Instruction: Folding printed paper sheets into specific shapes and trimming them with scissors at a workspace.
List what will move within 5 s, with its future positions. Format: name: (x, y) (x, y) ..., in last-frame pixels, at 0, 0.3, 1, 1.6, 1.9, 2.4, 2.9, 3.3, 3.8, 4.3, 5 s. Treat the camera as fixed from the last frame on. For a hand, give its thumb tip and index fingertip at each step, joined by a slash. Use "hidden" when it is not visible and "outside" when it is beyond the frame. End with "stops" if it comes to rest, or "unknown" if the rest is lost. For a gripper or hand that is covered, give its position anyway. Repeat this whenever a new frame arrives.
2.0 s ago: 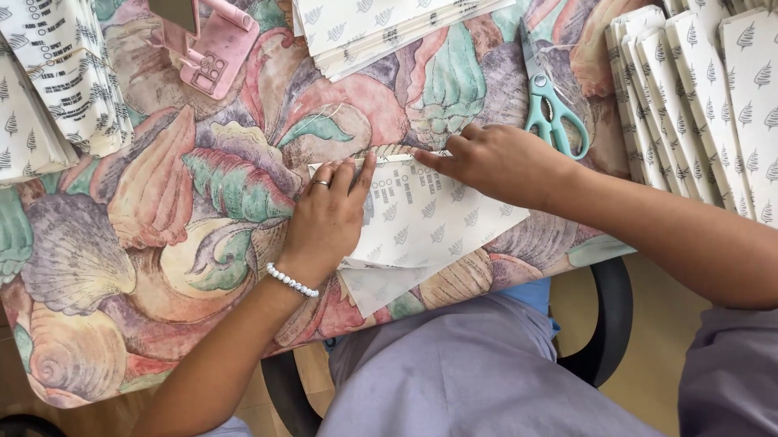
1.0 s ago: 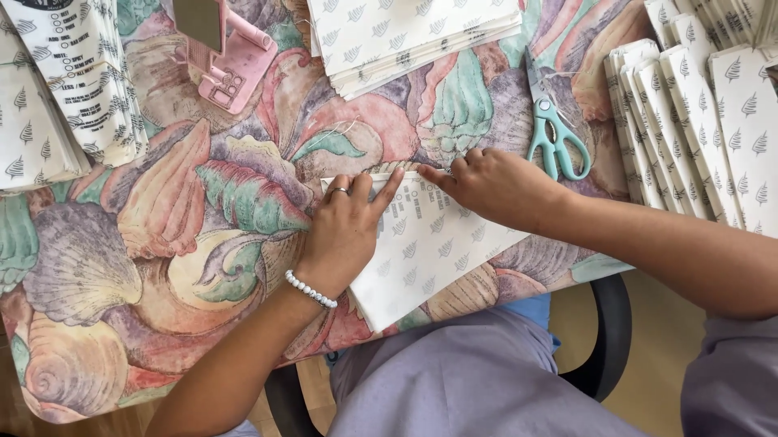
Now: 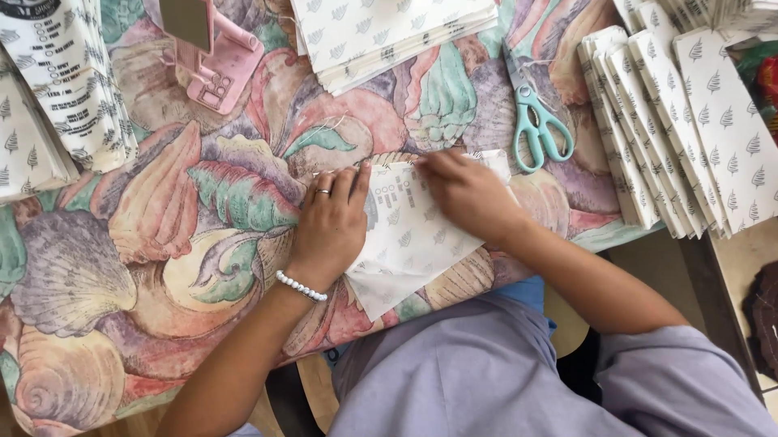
fern-printed paper wrapper: (411, 225) (415, 220) (421, 224) (426, 148) (381, 160) (431, 232) (425, 203) (427, 188) (441, 193) (439, 191) (432, 195)
left hand: (357, 202)/(368, 167) (360, 204)/(368, 170) (372, 197)/(375, 170) (390, 181)/(379, 168) (329, 184)/(318, 198) (281, 351)/(267, 194) (338, 207)/(340, 191) (335, 226)/(343, 210) (363, 260)/(368, 247) (363, 260)/(365, 249) (366, 264)/(377, 250)
right hand: (430, 177)/(424, 175) (476, 167)/(480, 168) (483, 167)/(481, 168) (480, 200)/(499, 82) (406, 167)/(407, 143) (471, 199)/(443, 159) (403, 158)/(379, 136) (400, 277)/(391, 264) (400, 273)/(391, 260) (405, 238)/(404, 237) (438, 224)/(440, 225)

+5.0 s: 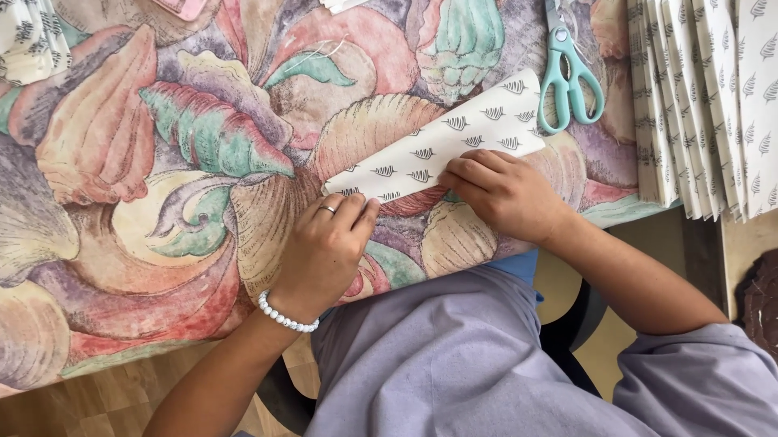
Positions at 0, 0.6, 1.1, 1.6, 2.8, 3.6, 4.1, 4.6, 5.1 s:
fern-printed paper wrapper: (444, 146) (451, 145) (446, 144) (446, 145) (446, 145) (454, 134) (448, 140) (449, 141) (448, 133)
left hand: (361, 220)/(373, 205) (356, 211)/(373, 208) (348, 213)/(373, 200) (356, 214)/(373, 199) (357, 210)/(372, 199) (352, 207)/(366, 203) (347, 212)/(405, 188) (347, 215)/(368, 192) (351, 213)/(371, 196)
right hand: (448, 181)/(449, 182) (473, 180)/(471, 176) (487, 180)/(483, 173) (482, 181)/(481, 172) (483, 172)/(482, 169) (381, 178)/(379, 149) (478, 91)/(496, 69) (497, 175)/(491, 171) (400, 169)/(402, 140)

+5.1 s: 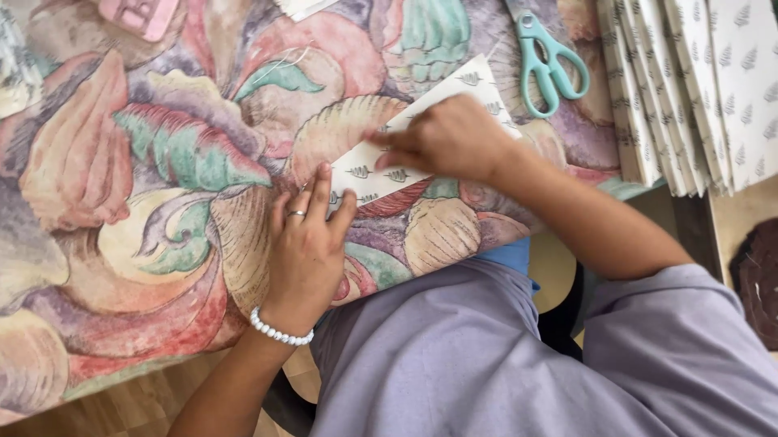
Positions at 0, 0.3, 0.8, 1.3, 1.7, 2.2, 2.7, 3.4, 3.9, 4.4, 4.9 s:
fern-printed paper wrapper: (419, 131) (423, 139) (430, 136) (510, 112) (442, 218) (485, 210) (712, 109) (757, 84) stops
left hand: (332, 218)/(351, 199) (343, 200)/(341, 189) (357, 189)/(335, 171) (277, 230)/(267, 236) (425, 223)/(429, 211) (450, 228)/(438, 224) (303, 129)/(326, 138) outside outside outside/(294, 1) outside
right hand: (376, 171)/(377, 142) (464, 88)/(466, 78) (349, 161)/(367, 155) (562, 94)/(565, 114) (460, 232)/(486, 222) (513, 280)/(564, 196) outside outside outside outside outside

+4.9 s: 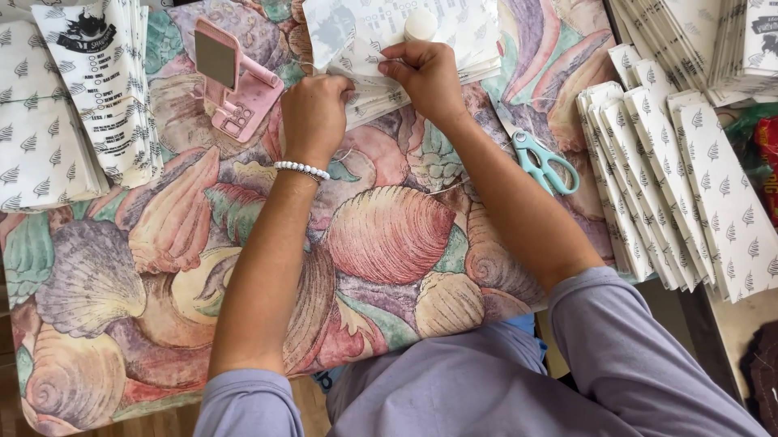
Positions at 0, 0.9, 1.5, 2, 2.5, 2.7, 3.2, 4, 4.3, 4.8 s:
thin bunch of printed paper sheets: (399, 34) (401, 35) (361, 100) (297, 147) (189, 325) (225, 344) (461, 288) (472, 339) (463, 334) (488, 300)
small white bottle: (421, 25) (421, 25) (408, 97) (403, 92) (393, 83) (388, 78) (388, 78) hidden hidden hidden
left hand: (336, 90)/(347, 103) (362, 97)/(356, 100) (319, 80)/(320, 94) (272, 114)/(270, 107) (313, 195)/(316, 196) (345, 238)/(330, 184) (389, 309)/(378, 277) (402, 310)/(394, 318) (399, 317)/(388, 325) (336, 268)/(340, 263)
right hand: (379, 64)/(383, 65) (372, 69)/(379, 69) (386, 103)/(390, 83) (414, 44)/(408, 11) (425, 196)/(377, 91) (384, 211)/(374, 132) (528, 263)/(535, 247) (534, 309)/(551, 315) (529, 319)/(540, 322) (549, 319)/(553, 307)

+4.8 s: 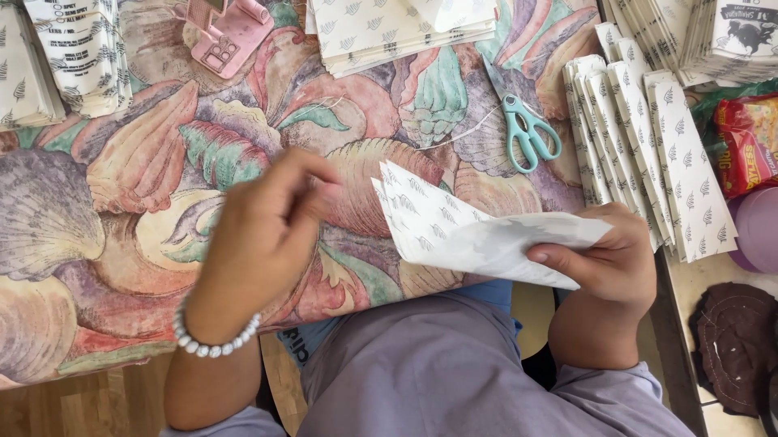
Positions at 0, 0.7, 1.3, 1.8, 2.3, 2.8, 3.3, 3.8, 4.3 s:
thin bunch of printed paper sheets: (480, 231) (478, 225) (408, 176) (402, 190) (386, 175) (386, 167) (390, 173) (402, 182) (391, 149)
left hand: (330, 188)/(334, 186) (428, 259)/(415, 204) (344, 189)/(340, 181) (338, 198)/(336, 184) (331, 201)/(330, 187) (323, 206)/(304, 182) (307, 193)/(310, 180) (301, 191)/(310, 175) (302, 178)/(310, 168)
right hand: (533, 258)/(538, 247) (513, 230)/(514, 208) (482, 154)/(499, 92) (468, 196)/(504, 121) (456, 170)/(492, 117) (469, 172)/(499, 136) (469, 175)/(493, 143) (464, 172)/(490, 141) (460, 173)/(489, 137)

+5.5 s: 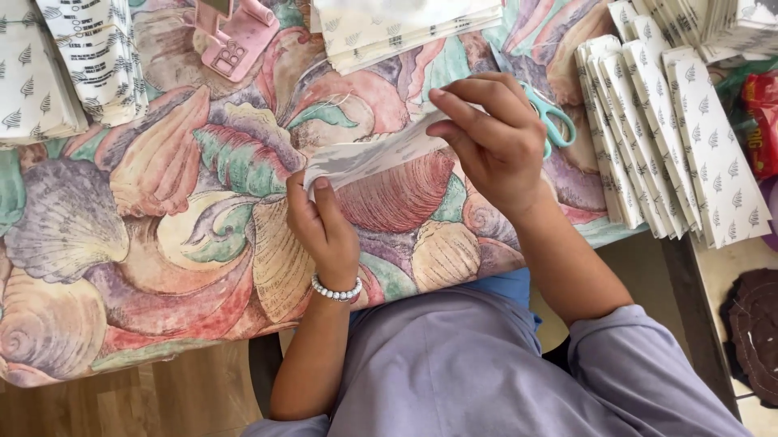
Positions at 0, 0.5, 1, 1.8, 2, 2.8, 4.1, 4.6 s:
thin bunch of printed paper sheets: (377, 155) (373, 172) (420, 232) (424, 211) (426, 216) (425, 212) (433, 223) (439, 218)
left hand: (317, 181)/(325, 177) (320, 204)/(329, 221) (364, 179)/(363, 161) (344, 177)/(354, 177) (348, 182)/(358, 178) (350, 182)/(371, 171) (365, 205)/(385, 173) (371, 204)/(391, 170)
right hand: (427, 125)/(432, 96) (432, 117)/(422, 130) (398, 168)/(401, 165) (406, 170)/(402, 168) (408, 172)/(393, 169) (409, 176)/(397, 175) (463, 164)/(426, 159) (482, 164)/(482, 164)

